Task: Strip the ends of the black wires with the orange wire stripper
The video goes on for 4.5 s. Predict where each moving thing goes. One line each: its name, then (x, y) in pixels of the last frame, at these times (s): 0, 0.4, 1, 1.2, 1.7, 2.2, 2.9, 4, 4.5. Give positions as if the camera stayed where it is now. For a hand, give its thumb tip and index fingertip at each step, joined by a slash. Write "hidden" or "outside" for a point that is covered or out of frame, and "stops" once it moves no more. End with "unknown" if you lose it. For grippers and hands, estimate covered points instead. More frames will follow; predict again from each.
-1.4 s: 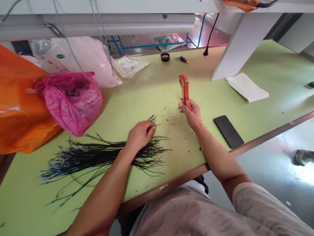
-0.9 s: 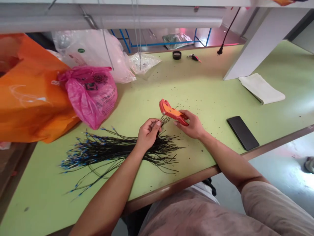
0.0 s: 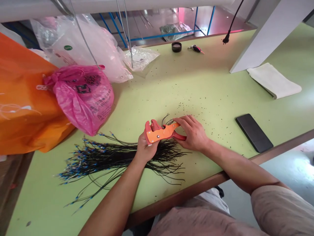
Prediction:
orange wire stripper: (162, 132) (163, 135) (162, 135) (162, 135) (162, 134) (162, 136) (164, 129) (171, 121) (163, 132)
right hand: (171, 135)/(171, 120) (170, 137)/(175, 131) (171, 134)/(172, 123) (171, 136)/(172, 124) (171, 135)/(178, 131) (171, 135)/(174, 125) (174, 131)/(170, 122) (182, 128)/(176, 115) (176, 131)/(173, 119)

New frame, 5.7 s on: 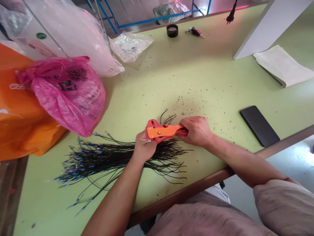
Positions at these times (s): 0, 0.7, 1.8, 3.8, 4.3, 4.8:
orange wire stripper: (164, 131) (190, 93) (177, 107) (163, 133) stops
left hand: (165, 134)/(160, 133) (166, 135)/(167, 133) (167, 126)/(165, 126) (163, 134)/(156, 134) stops
right hand: (175, 131)/(181, 130) (181, 108)/(184, 107) (178, 118)/(177, 112) (174, 131)/(173, 121) (172, 133)/(171, 119) (175, 130)/(179, 128)

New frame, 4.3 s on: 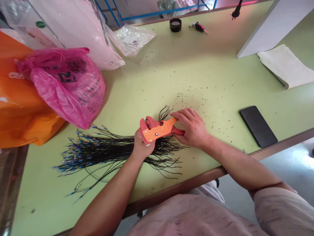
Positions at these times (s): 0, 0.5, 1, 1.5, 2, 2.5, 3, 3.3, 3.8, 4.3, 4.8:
orange wire stripper: (159, 130) (162, 129) (160, 130) (160, 130) (163, 125) (166, 119) (161, 132) (162, 130) (161, 131) stops
left hand: (159, 130)/(155, 127) (159, 130)/(156, 129) (158, 128)/(156, 128) (157, 129)/(154, 130) (159, 128)/(159, 129) (160, 123)/(160, 125) (154, 121)/(154, 124) (155, 128)/(155, 125) (161, 134)/(159, 128) (156, 128)/(159, 127) (159, 129)/(158, 129)
right hand: (170, 129)/(169, 116) (173, 127)/(177, 125) (171, 127)/(170, 117) (170, 129)/(171, 118) (173, 128)/(180, 129) (174, 126)/(175, 117) (171, 131)/(170, 121) (172, 129)/(171, 120) (171, 128)/(170, 119) stops

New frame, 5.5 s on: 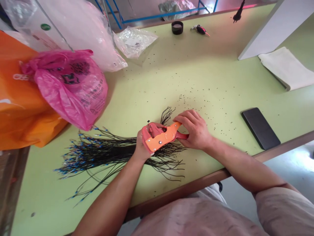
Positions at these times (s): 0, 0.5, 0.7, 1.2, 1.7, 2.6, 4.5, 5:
orange wire stripper: (162, 137) (162, 133) (161, 134) (163, 133) (160, 140) (161, 135) (167, 124) (174, 113)
left hand: (159, 131)/(160, 129) (159, 133)/(158, 130) (159, 134)/(158, 130) (160, 134)/(155, 132) (153, 127)/(158, 130) (155, 133)/(158, 131) unknown
right hand: (170, 134)/(172, 122) (168, 136)/(171, 118) (166, 140)/(171, 119) (168, 141)/(177, 128) (168, 140)/(169, 121) (170, 137)/(171, 119) (170, 136)/(178, 123) (172, 128)/(180, 117)

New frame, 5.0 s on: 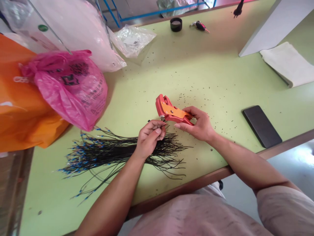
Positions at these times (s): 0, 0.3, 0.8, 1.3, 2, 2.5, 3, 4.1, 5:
orange wire stripper: (173, 113) (168, 119) (164, 131) (163, 131) (164, 130) (163, 134) (183, 97) (183, 96) (187, 94)
bundle of black wires with blue tips: (121, 150) (121, 150) (121, 150) (121, 150) (121, 151) (122, 151) (127, 151) (122, 146) (127, 140)
left hand: (163, 129)/(164, 126) (163, 127)/(161, 129) (163, 130)/(161, 127) (162, 131)/(161, 128) (165, 131)/(158, 131) (161, 129)/(159, 125) (156, 130)/(154, 122) (150, 132)/(149, 129) (82, 151)/(73, 141)
right hand: (172, 127)/(180, 116) (170, 132)/(177, 116) (168, 136)/(174, 118) (168, 137)/(174, 118) (168, 139)/(178, 128) (168, 137)/(173, 120) (181, 112)/(191, 97) (182, 109)/(193, 95) (184, 107)/(194, 95)

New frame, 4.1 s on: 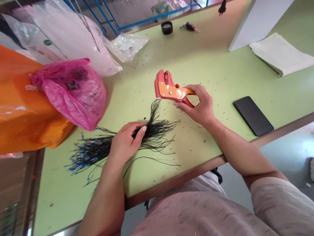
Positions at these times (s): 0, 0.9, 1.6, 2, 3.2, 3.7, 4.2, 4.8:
bundle of black wires with blue tips: (120, 142) (127, 139) (129, 137) (128, 139) (125, 140) (121, 141) (116, 138) (117, 137)
left hand: (145, 128)/(145, 126) (85, 149)/(77, 141) (103, 140)/(89, 143) (96, 143)/(85, 143) (71, 138)/(64, 138) (155, 160)/(158, 156) (150, 130)/(151, 131) (159, 125)/(160, 125)
right hand: (173, 104)/(182, 91) (175, 103)/(184, 90) (175, 105)/(183, 92) (174, 105)/(182, 93) (175, 104)/(182, 92) (173, 107)/(179, 95) (172, 104)/(181, 92) (174, 100)/(178, 96)

